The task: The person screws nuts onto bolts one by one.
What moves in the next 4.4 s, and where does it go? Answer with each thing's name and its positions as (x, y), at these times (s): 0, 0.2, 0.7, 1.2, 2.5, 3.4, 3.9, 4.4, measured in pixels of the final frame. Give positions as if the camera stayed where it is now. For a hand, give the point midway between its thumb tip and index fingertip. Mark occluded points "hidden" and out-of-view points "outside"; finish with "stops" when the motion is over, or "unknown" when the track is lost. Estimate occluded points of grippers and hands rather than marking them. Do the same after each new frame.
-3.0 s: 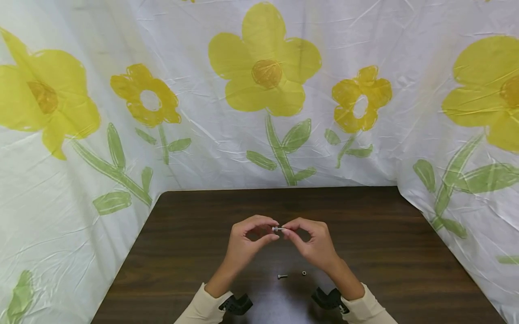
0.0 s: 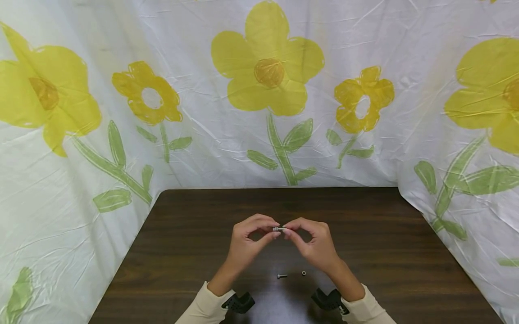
silver bolt: (279, 229) (279, 229) (279, 229) (277, 229) (261, 233) (254, 237) (253, 241) (253, 245)
silver hex nut: (276, 229) (276, 229) (276, 229) (275, 229) (259, 232) (251, 237) (250, 242) (251, 245)
left hand: (274, 231) (274, 229) (269, 230) (272, 230) (256, 233) (248, 237) (248, 242) (248, 244)
right hand: (281, 232) (281, 232) (281, 232) (280, 232) (261, 235) (254, 239) (253, 243) (253, 246)

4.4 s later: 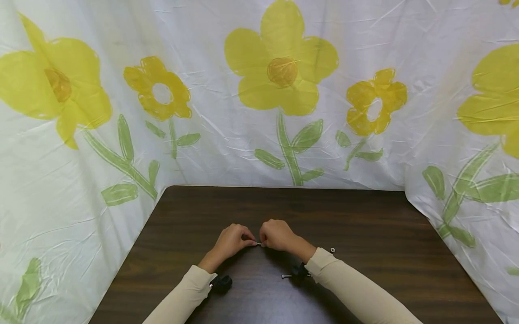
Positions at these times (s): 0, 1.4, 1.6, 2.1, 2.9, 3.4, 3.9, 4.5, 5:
left hand: (253, 243) (260, 240) (263, 242) (271, 249) (280, 267) (281, 274) stops
right hand: (259, 245) (276, 245) (279, 243) (290, 253) (302, 268) (305, 275) stops

